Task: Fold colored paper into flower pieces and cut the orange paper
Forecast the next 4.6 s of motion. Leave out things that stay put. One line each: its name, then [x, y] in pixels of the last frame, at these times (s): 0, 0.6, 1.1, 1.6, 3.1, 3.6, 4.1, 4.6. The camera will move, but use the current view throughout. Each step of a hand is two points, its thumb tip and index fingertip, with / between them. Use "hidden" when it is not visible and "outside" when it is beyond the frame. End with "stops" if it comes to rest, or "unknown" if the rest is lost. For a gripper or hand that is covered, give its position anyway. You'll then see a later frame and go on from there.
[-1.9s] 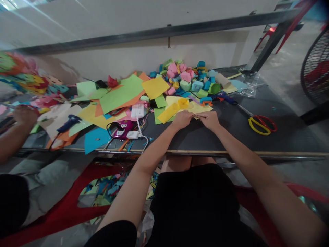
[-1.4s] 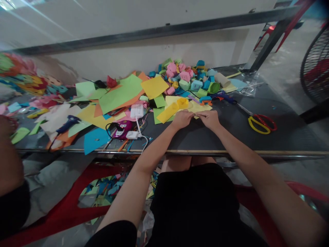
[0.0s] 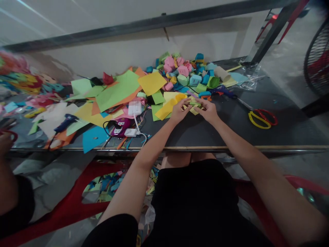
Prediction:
narrow green paper strip: [193, 102] [194, 104] [196, 106] [196, 107] [193, 108] [196, 112] [196, 112] [200, 113]
dark blue glue gun: [225, 91] [225, 91] [225, 91] [225, 91] hidden [228, 84] [230, 89] [230, 94]
left hand: [191, 105]/[190, 99] [194, 108]/[192, 106] [196, 107]/[195, 108] [197, 107]/[195, 109] [196, 106]/[193, 108] [197, 109]/[195, 112] [196, 110]/[194, 111] [199, 113]/[196, 115]

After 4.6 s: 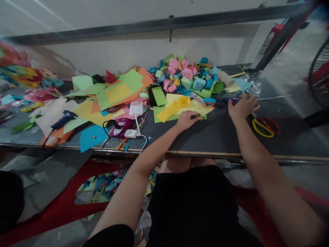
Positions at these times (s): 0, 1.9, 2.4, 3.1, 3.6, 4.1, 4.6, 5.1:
narrow green paper strip: [203, 117] [205, 121] [205, 121] [205, 122] [205, 121] [205, 121] [205, 121] [194, 110]
green folded paper loop: [217, 87] [217, 84] [216, 82] [211, 93] stops
light green folded paper piece: [206, 93] [206, 93] [206, 93] [204, 85] [210, 79] [214, 57] [196, 49] hidden
left hand: [202, 117]/[198, 119] [203, 119]/[201, 122] [202, 120]/[201, 122] [203, 120]/[202, 122] [203, 121]/[202, 122] [203, 121]/[202, 122] [203, 120]/[201, 123] [196, 109]/[194, 109]
right hand: [230, 101]/[237, 96] [222, 81]/[219, 77] [217, 80]/[215, 71] [204, 88]/[203, 83] [210, 80]/[210, 74] [212, 64]/[215, 53] [197, 56]/[200, 44] [190, 102]/[189, 93]

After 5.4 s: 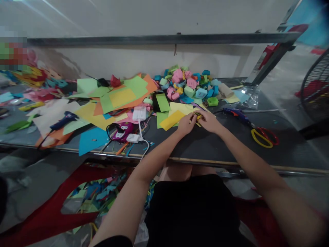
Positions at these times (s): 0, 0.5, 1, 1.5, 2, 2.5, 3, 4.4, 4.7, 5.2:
narrow green paper strip: [197, 117] [196, 120] [192, 116] [192, 116] [189, 114] [194, 120] [198, 123] [196, 114] [200, 118] [203, 119]
left hand: [196, 116]/[196, 119] [189, 116]/[190, 118] [186, 108]/[186, 111] [194, 111]/[194, 115] [185, 105]/[191, 111] [193, 116]/[198, 111] [193, 120]/[197, 109] [192, 113]/[191, 107] [197, 121]/[200, 117] [199, 120]/[200, 118]
right hand: [199, 118]/[192, 113] [197, 126]/[196, 126] [196, 118]/[194, 124] [196, 118]/[197, 125] [195, 118]/[194, 123] [196, 118]/[196, 123] [195, 118]/[194, 125] [200, 115]/[202, 120] [198, 120]/[202, 123] [203, 112]/[206, 112]

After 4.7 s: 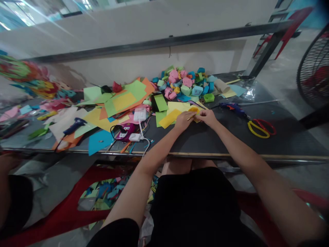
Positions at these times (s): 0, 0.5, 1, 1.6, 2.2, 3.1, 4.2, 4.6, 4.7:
narrow green paper strip: [196, 115] [199, 115] [194, 109] [193, 108] [194, 109] [196, 110] [193, 113] stops
left hand: [194, 117]/[196, 114] [196, 116]/[197, 115] [192, 109]/[193, 109] [189, 106]/[190, 107] [192, 110]/[193, 110] [194, 112]/[195, 111] [195, 112]/[192, 113] stops
right hand: [194, 116]/[199, 119] [199, 109]/[202, 109] [193, 112]/[194, 113] [195, 111]/[194, 113] [198, 108]/[196, 110] [194, 111]/[194, 109] [194, 112]/[194, 114] stops

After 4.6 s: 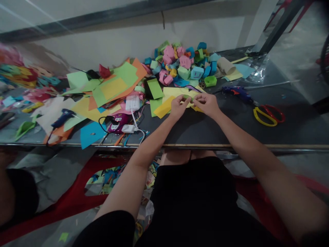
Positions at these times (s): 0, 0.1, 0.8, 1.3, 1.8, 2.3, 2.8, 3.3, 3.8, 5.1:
left hand: [192, 96]/[190, 100] [192, 96]/[190, 97] [190, 97]/[190, 97] [193, 99]/[195, 95] [193, 99]/[192, 98] [192, 99]/[191, 100] [193, 100]/[191, 101] [190, 96]/[189, 100] [191, 97]/[191, 95] [192, 98]/[191, 100]
right hand: [191, 100]/[193, 101] [191, 100]/[192, 101] [189, 100]/[191, 101] [193, 94]/[193, 96] [193, 98]/[193, 99] [193, 99]/[191, 101] [193, 99]/[192, 101] [191, 99]/[190, 100] [193, 96]/[194, 101] [190, 101]/[190, 100]

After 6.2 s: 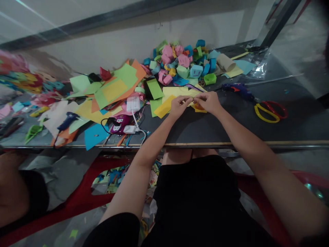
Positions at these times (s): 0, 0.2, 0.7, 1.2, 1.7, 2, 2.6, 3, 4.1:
right hand: [192, 98]/[193, 102] [192, 99]/[193, 102] [190, 98]/[192, 93] [193, 97]/[193, 93] [192, 101]/[190, 99] [191, 98]/[190, 99] [192, 96]/[192, 97] [190, 97]/[191, 96] [191, 99]/[193, 99]

